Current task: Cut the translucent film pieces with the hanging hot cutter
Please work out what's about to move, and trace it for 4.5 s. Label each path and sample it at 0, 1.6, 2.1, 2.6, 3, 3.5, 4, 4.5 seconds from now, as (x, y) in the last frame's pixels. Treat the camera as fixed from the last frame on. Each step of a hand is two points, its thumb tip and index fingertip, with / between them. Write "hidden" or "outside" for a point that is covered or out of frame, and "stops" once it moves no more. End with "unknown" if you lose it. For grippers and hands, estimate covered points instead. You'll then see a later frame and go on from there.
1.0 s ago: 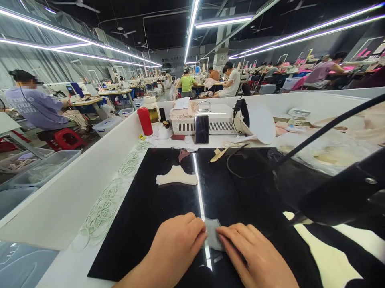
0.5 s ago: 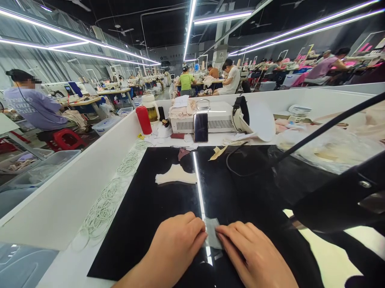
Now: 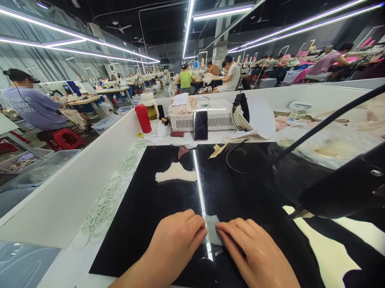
black hot cutter: (346, 190) (346, 190) (346, 190) (371, 168) (308, 177) (286, 174) (285, 173) (277, 174)
translucent film piece: (213, 230) (215, 230) (220, 234) (226, 242) stops
left hand: (200, 228)/(202, 234) (216, 239)/(220, 234) (222, 245)/(219, 239) (229, 255)/(223, 246) (228, 257)/(220, 248) (229, 252)/(221, 246) stops

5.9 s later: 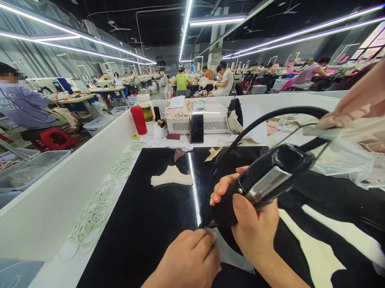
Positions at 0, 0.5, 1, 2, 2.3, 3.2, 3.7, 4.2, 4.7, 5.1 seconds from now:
black hot cutter: (263, 182) (326, 201) (375, 227) (378, 234) outside outside (360, 215) (262, 198) (257, 202) (254, 206)
translucent film piece: (222, 246) (224, 249) (224, 249) (220, 245) (220, 245) (220, 245) (225, 251) (196, 254) (198, 259) (197, 260)
left hand: (226, 259)/(217, 250) (221, 259)/(222, 251) (221, 260)/(220, 249) outside/(247, 270) outside/(245, 270) outside/(248, 271) (217, 263)/(227, 250) (183, 260)/(187, 254) (186, 262)/(186, 263) (187, 264)/(191, 260)
right hand: (231, 188)/(237, 176) (280, 216)/(287, 189) (322, 239)/(322, 206) (322, 248)/(323, 214) (328, 238)/(326, 206) (327, 249)/(324, 218) (301, 239)/(311, 201) (217, 223)/(229, 208) (210, 228)/(220, 204) (208, 233)/(218, 198)

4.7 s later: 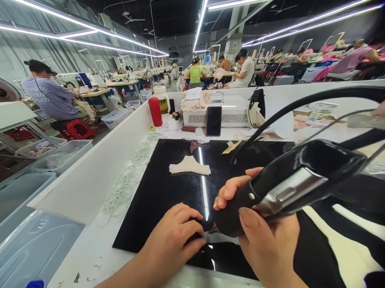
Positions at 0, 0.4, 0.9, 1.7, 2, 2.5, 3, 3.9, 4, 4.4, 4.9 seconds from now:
black hot cutter: (288, 184) (285, 188) (289, 188) (287, 187) (285, 187) (290, 190) (302, 181) (316, 175) (314, 175) (312, 179) (316, 187)
translucent film piece: (214, 238) (214, 238) (211, 236) (215, 240) (214, 239) (211, 234) (223, 233) (234, 232) (234, 232) (233, 233) (231, 236)
left hand: (203, 239)/(203, 240) (204, 240)/(208, 238) (199, 247)/(205, 238) (202, 250)/(209, 241) (202, 250)/(206, 242) (202, 246)/(204, 235) (200, 247)/(203, 243) (223, 253)/(235, 217) (223, 257)/(236, 217) (225, 263)/(236, 216) (225, 268)/(236, 216)
right hand: (239, 202)/(248, 184) (238, 205)/(245, 179) (238, 208)/(246, 182) (240, 207)/(247, 181) (235, 203)/(245, 181) (238, 201)/(247, 184) (249, 198)/(261, 175) (261, 187)/(275, 170) (261, 189)/(276, 170) (259, 186)/(274, 171) (262, 199)/(269, 177)

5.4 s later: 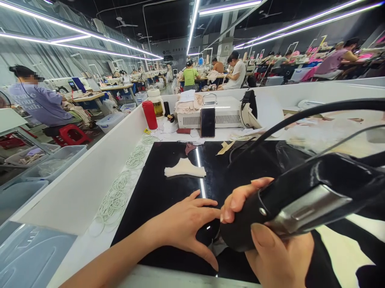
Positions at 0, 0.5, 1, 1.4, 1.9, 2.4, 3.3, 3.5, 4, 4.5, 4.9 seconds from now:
black hot cutter: (302, 200) (293, 203) (329, 194) (336, 182) (319, 180) (322, 185) (342, 209) (340, 207) (353, 227) (374, 207) (358, 206)
translucent film piece: (221, 246) (217, 245) (222, 230) (218, 225) (222, 230) (221, 235) (222, 237) (222, 237) (222, 237) (230, 225) (231, 234)
left hand: (221, 273)/(235, 223) (223, 277)/(236, 220) (206, 238)/(204, 237) (199, 205)/(203, 208) (224, 246)/(226, 215) (238, 276)/(230, 220) (237, 278)/(232, 221) (237, 278)/(231, 220) (235, 275)/(232, 219) (217, 228)/(224, 235) (226, 249)/(234, 241)
right hand: (251, 218)/(254, 188) (251, 215)/(252, 191) (274, 197)/(279, 180) (275, 190)/(289, 173) (264, 190)/(276, 176) (268, 194)/(279, 177) (281, 220)/(284, 192) (283, 219)/(288, 193) (294, 232)/(297, 203) (311, 204)/(326, 188) (288, 213)/(301, 190)

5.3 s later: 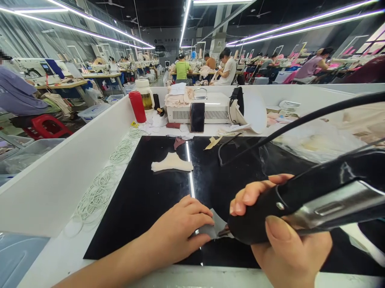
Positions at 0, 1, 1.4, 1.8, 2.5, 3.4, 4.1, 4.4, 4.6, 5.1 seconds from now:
black hot cutter: (316, 198) (317, 197) (316, 198) (313, 212) (340, 187) (348, 184) (341, 170) (337, 163) stops
translucent film piece: (213, 225) (215, 222) (215, 222) (214, 221) (218, 217) (220, 217) (212, 218) (208, 217) (198, 202) (171, 159)
left hand: (209, 240)/(220, 230) (206, 249)/(219, 234) (206, 255)/(221, 234) (209, 255)/(223, 235) (213, 261)/(221, 230) (210, 257)/(221, 232) (201, 223)/(207, 210) (199, 220)/(203, 215) (195, 202)/(193, 202) (166, 155)/(164, 153)
right hand: (265, 209)/(272, 183) (265, 210)/(271, 185) (259, 206)/(268, 185) (266, 223)/(266, 190) (293, 192)/(305, 173) (291, 184)/(310, 171) unknown

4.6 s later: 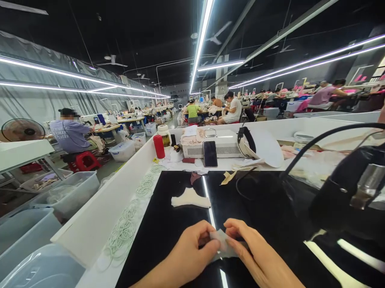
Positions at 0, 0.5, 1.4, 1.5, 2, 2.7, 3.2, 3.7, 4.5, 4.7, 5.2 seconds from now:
translucent film piece: (221, 243) (191, 194) stops
translucent film piece: hidden hidden outside outside outside outside outside outside (245, 279) (243, 277) outside
left hand: (219, 245)/(217, 246) (186, 189)/(184, 188) (191, 202)/(190, 204) (201, 217)/(202, 219) outside outside outside outside (239, 258)/(228, 256) (239, 257)/(228, 255) (274, 276)/(256, 274)
right hand: (231, 237)/(223, 225) (200, 193)/(200, 197) outside outside outside (384, 274)/(371, 284) outside outside outside/(273, 275) unknown

